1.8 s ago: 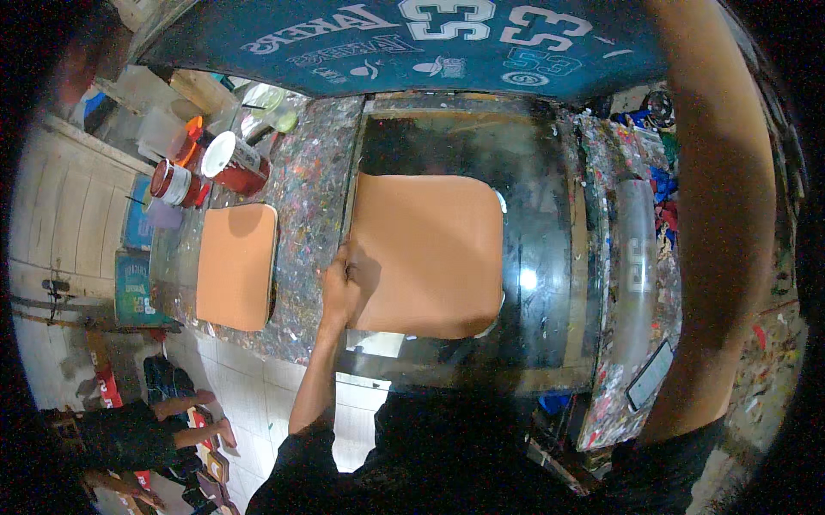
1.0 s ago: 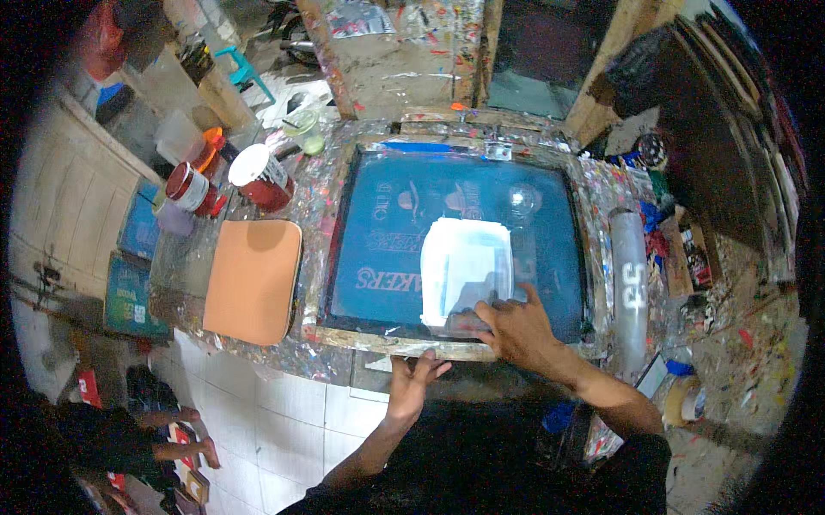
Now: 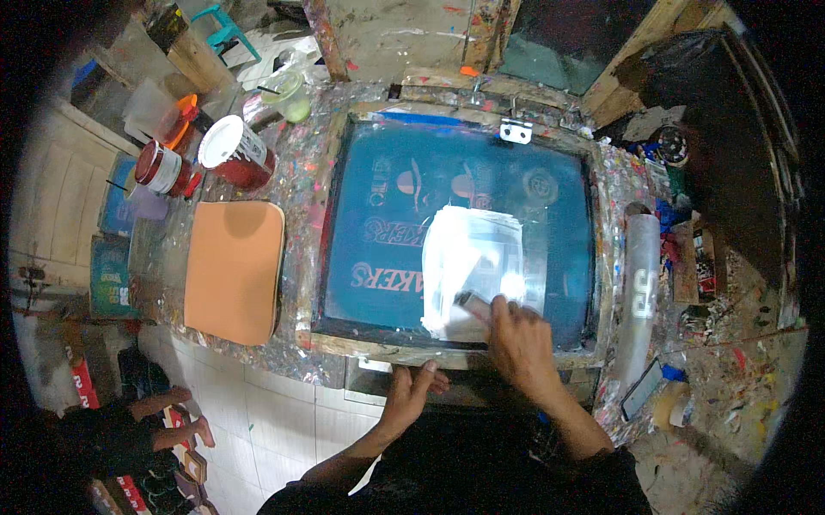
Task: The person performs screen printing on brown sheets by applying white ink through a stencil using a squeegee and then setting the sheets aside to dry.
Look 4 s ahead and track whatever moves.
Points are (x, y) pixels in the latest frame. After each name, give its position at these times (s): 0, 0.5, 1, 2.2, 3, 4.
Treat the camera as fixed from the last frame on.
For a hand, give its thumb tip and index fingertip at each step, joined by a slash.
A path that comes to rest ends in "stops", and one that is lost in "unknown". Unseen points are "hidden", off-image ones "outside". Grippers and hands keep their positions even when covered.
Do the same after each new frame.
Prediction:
wooden screen printing frame with blue mesh: (462, 232) (458, 238) (468, 236) hidden (422, 210) (461, 236)
small squeegee: (483, 310) (474, 274) (477, 333) hidden (518, 256) (471, 218)
brown sheet: hidden hidden hidden (212, 204) (225, 251) (225, 251)
left hand: (432, 363)/(430, 361) (434, 370)/(430, 365) (425, 356)/(426, 359) (164, 234)/(151, 216) (405, 348)/(351, 293) (409, 362)/(405, 357)
right hand: (495, 324)/(499, 300) (486, 287)/(481, 266) (472, 346)/(491, 322) unknown

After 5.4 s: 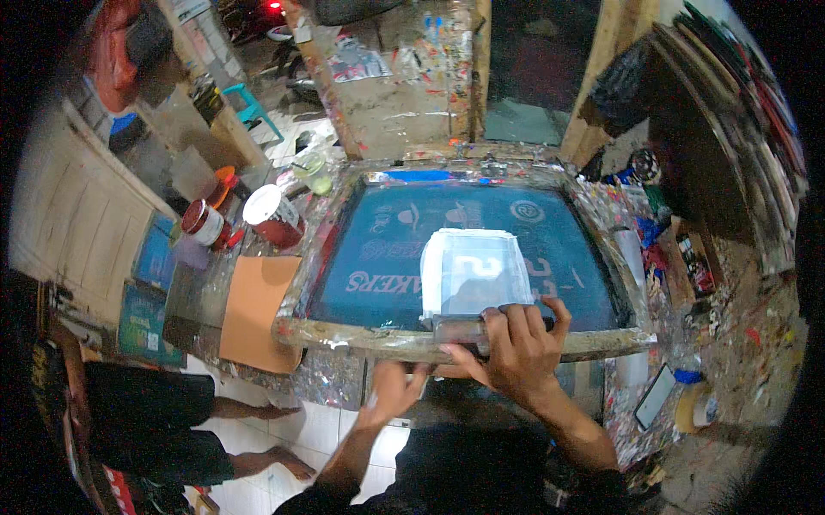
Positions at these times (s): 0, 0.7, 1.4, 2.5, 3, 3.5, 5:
wooden screen printing frame with blue mesh: (462, 255) (446, 143) (450, 114) (476, 189) (456, 274) (459, 278) (443, 127)
small squeegee: (469, 330) (487, 69) hidden (468, 131) (472, 319) (467, 352) (463, 37)
brown sheet: hidden (463, 296) (289, 287) (251, 311) stops
brown sheet: hidden hidden (449, 305) (449, 305) hidden hidden (254, 299)
left hand: (418, 363)/(403, 343) (427, 297)/(420, 270) (252, 288)/(249, 279) (416, 362)/(404, 322) (410, 372)/(413, 374) (408, 380)/(415, 393) (204, 313)/(199, 308)
right hand: (452, 347)/(492, 320) (472, 87)/(506, 63) (529, 19)/outside (450, 143)/(501, 124) (470, 323)/(481, 305) (472, 357)/(476, 339) (459, 45)/(491, 38)

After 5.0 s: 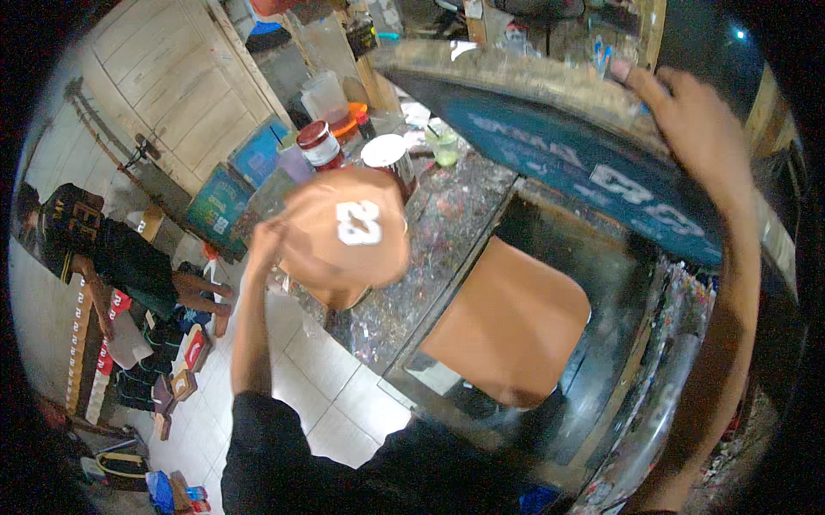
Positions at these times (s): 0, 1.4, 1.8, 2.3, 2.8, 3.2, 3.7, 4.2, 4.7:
wooden screen printing frame with blue mesh: (586, 154) (538, 298) (539, 297) (539, 301) (545, 294) (555, 208) (559, 151) (608, 170) (608, 178)
small squeegee: (632, 75) (549, 295) (519, 355) (506, 372) (515, 373) (605, 161) hidden hidden hidden
brown sheet: (342, 232) (309, 224) stops
brown sheet: (508, 322) hidden hidden hidden hidden (512, 321) (363, 281) (339, 278) (339, 278)
left hand: (289, 224)/(286, 218) (452, 366)/(453, 371) (449, 370)/(448, 372) (449, 371)/(445, 369) (441, 363)/(432, 354) (492, 274)/(494, 245) (317, 261)/(315, 252) (464, 369)/(481, 337) (461, 373)/(478, 340)
right hand: (627, 82)/(656, 86) (535, 311)/(550, 298) (519, 358)/(529, 344) (509, 377)/(517, 364) (493, 373)/(533, 372) (593, 181)/(642, 177) (634, 64)/(676, 64) (626, 45)/(661, 70) (607, 77)/(663, 132)

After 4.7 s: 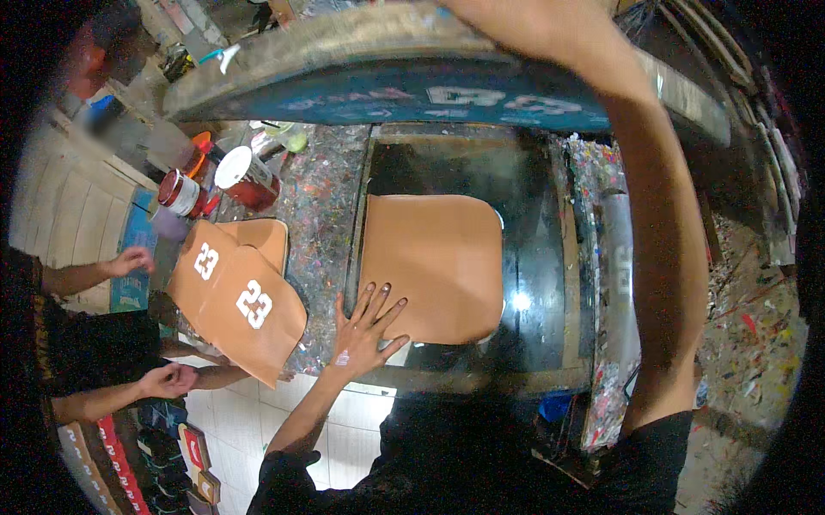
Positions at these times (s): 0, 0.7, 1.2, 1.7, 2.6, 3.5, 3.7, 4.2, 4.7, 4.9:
wooden screen printing frame with blue mesh: (445, 80) (441, 233) (449, 234) (442, 218) (441, 62) (462, 113) (438, 204) (439, 232) stops
small squeegee: hidden (450, 240) (450, 319) (450, 293) hidden (451, 51) (448, 243) (452, 235) (456, 309) (452, 212)
brown sheet: (432, 268) (432, 268) (432, 268) (432, 268) (222, 261) (211, 272) stops
left hand: (408, 340)/(405, 301) (403, 342)/(403, 343) (401, 345)/(394, 345) (383, 333)/(370, 325) (276, 299)/(254, 270) (394, 334)/(385, 293) (371, 317)/(338, 286) (387, 338)/(381, 329) (387, 342)/(393, 348) (388, 344)/(393, 352)
right hand: outside/(493, 12) (451, 256)/(452, 235) (456, 328)/(458, 310) (427, 307)/(478, 286) outside (415, 59)/(495, 68) (431, 256)/(476, 227) (455, 245)/(461, 228) (459, 308)/(460, 289) (459, 232)/(456, 216)

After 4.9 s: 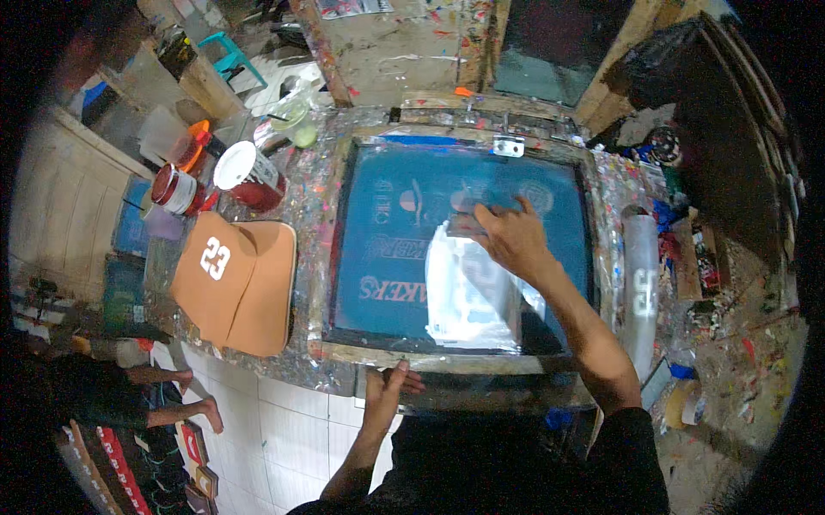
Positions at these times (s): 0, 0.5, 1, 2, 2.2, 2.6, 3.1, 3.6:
wooden screen printing frame with blue mesh: (464, 247) (471, 250) (460, 255) (466, 76) (433, 77) (503, 81) (506, 112) (512, 257)
small squeegee: (474, 225) (475, 341) (492, 310) hidden hidden hidden hidden (493, 362)
brown sheet: hidden hidden (455, 341) (438, 266) (280, 284) (255, 285) (248, 307) (248, 307)
left hand: (404, 361)/(407, 366) (401, 358)/(400, 370) (428, 291)/(425, 275) (376, 212)/(360, 202) (230, 263)/(227, 249) (216, 282)/(202, 275) (414, 345)/(410, 307) (347, 332)/(352, 322)
right hand: (481, 247)/(478, 231) (469, 351)/(488, 330) (477, 323)/(540, 304) outside outside outside outside/(575, 11) (505, 374)/(529, 338)

